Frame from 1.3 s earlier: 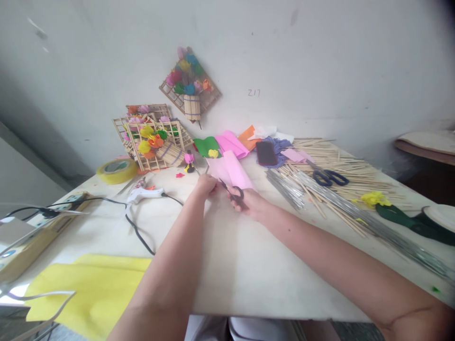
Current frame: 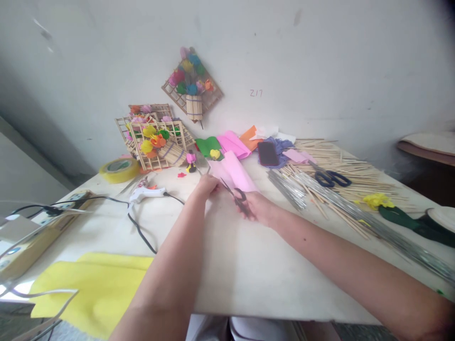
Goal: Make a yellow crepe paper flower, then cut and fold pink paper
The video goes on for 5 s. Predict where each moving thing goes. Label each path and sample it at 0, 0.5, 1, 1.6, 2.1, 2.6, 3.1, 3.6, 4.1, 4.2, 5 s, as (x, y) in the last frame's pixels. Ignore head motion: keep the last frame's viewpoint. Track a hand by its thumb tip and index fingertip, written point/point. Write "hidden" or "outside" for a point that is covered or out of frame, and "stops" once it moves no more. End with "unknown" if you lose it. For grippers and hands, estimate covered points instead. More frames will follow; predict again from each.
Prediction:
small dark-handled scissors: (237, 196) (238, 186) (237, 191) (240, 184) (235, 189) (235, 187) (241, 195) stops
right hand: (234, 192)/(234, 202) (240, 195)/(244, 193) (244, 197)/(245, 192) (245, 197)/(244, 190) (239, 185)/(240, 194) (238, 189)/(230, 188) (241, 191)/(237, 202) stops

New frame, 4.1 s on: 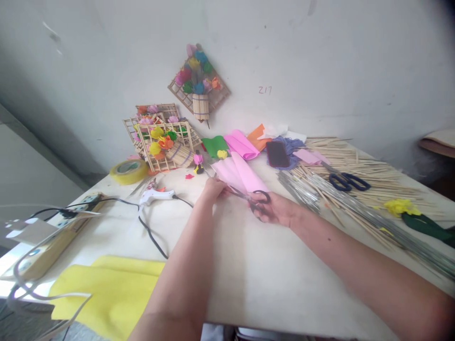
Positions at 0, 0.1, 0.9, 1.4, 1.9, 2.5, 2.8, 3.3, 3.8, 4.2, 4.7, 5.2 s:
small dark-handled scissors: (251, 199) (251, 199) (249, 199) (245, 194) (245, 195) (244, 195) (243, 196) (241, 193) (241, 194) (240, 195) (238, 193) (237, 193)
right hand: (250, 196)/(250, 202) (250, 196)/(250, 202) (249, 195)/(249, 202) (244, 189)/(243, 197) (244, 188)/(242, 198) (242, 188)/(241, 197) (241, 188)/(239, 196) (238, 190)/(239, 198) (237, 191)/(239, 198) (235, 193)/(237, 198) stops

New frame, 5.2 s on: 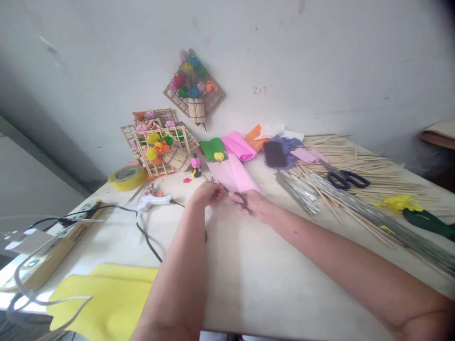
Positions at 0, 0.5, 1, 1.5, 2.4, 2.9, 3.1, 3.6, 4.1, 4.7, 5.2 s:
small dark-handled scissors: (234, 195) (231, 194) (229, 195) (231, 194) (229, 191) (228, 191) (228, 191) (228, 189) (228, 189) (227, 186) (226, 185)
right hand: (229, 195)/(233, 202) (225, 192)/(228, 199) (223, 194)/(227, 200) (222, 190)/(227, 199) (224, 185)/(228, 197) (222, 186)/(226, 196) (222, 185)/(226, 195) (220, 184)/(224, 195) (222, 183)/(227, 194) (223, 180)/(225, 191) (221, 178)/(223, 190)

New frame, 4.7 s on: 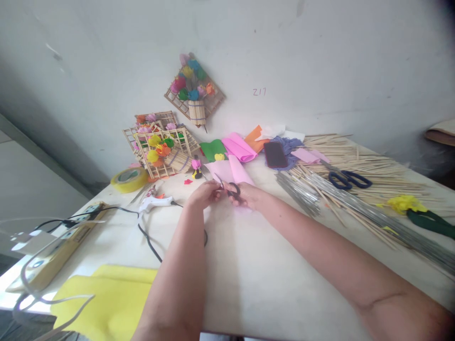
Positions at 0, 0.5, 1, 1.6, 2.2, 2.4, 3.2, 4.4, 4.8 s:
small dark-handled scissors: (227, 188) (226, 187) (225, 185) (225, 187) (224, 185) (223, 185) (220, 182) stops
left hand: (222, 187)/(222, 186) (223, 188)/(223, 186) (223, 188)/(224, 186) (217, 179)/(216, 181) (217, 181)/(215, 181) (216, 181)/(215, 181) stops
right hand: (223, 181)/(226, 192) (222, 179)/(224, 191) (220, 181)/(223, 190) (219, 185)/(224, 192) (219, 180)/(224, 190) (219, 180)/(223, 189) (216, 179)/(221, 185) (216, 177)/(222, 186) (214, 174)/(220, 184)

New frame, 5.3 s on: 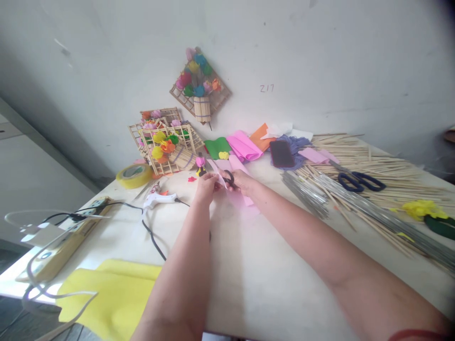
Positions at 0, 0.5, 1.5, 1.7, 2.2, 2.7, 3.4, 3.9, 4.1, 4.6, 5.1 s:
small dark-handled scissors: (225, 177) (222, 175) (232, 168) (233, 167) (263, 181) (268, 186) (268, 186) (268, 186) (268, 186) hidden hidden
light pink crepe paper sheet: (237, 180) (236, 185) (236, 187) (243, 186) (243, 186) (243, 186) (243, 186) (236, 185) (238, 186) (263, 187) (256, 193)
narrow light pink paper strip: hidden hidden (209, 170) (205, 170) (203, 166) (224, 164) (320, 153) (316, 155) stops
left hand: (220, 176)/(217, 177) (219, 177)/(217, 178) (215, 175)/(214, 177) (209, 172)/(209, 175) (208, 167)/(208, 173) (229, 169)/(227, 175) (218, 167)/(218, 168) (209, 176)/(202, 167) (221, 173)/(216, 162) (230, 167)/(231, 174) (225, 173)/(217, 173)

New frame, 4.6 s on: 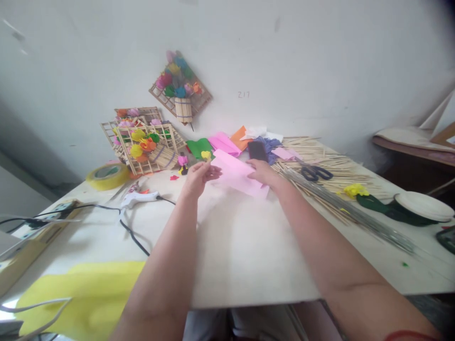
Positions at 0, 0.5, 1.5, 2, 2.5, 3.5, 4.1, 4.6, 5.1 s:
small dark-handled scissors: hidden hidden hidden hidden (229, 165) hidden (250, 161) (258, 176) hidden
light pink crepe paper sheet: (239, 176) (234, 183) (238, 190) (240, 192) hidden hidden (240, 190) (240, 187) (235, 187)
left hand: (211, 162)/(212, 169) (207, 170)/(200, 171) (213, 187)/(201, 183) (240, 189)/(230, 176) unknown
right hand: (249, 177)/(245, 161) (250, 180)/(241, 167) (257, 165)/(255, 164) unknown

